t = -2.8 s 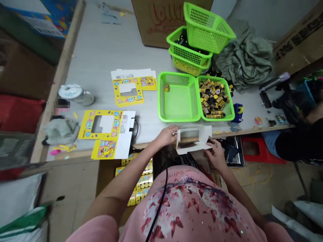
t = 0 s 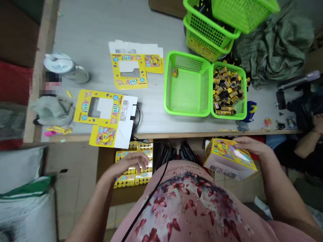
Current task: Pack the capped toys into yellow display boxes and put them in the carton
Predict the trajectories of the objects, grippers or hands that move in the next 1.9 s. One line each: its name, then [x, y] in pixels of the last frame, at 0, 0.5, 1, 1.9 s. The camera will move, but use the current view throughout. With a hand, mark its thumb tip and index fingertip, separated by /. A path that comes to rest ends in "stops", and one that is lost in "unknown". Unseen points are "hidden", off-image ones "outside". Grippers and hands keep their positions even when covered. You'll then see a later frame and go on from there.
yellow display box: [230, 159] [177, 118] [88, 95] [63, 65]
left hand: [149, 161]/[150, 163] [163, 123]/[177, 121] [79, 109]/[100, 95] [66, 81]/[94, 68]
right hand: [233, 146]/[230, 149] [200, 130]/[191, 134] [176, 71]/[173, 68] [191, 118]/[182, 115]

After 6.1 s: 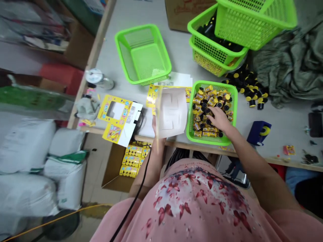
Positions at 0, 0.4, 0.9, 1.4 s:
yellow capped toy: hidden [185, 127] [176, 126] hidden
right hand: [207, 116]/[204, 110] [185, 126]/[183, 122] [202, 119]/[201, 117] [185, 123]/[184, 118]

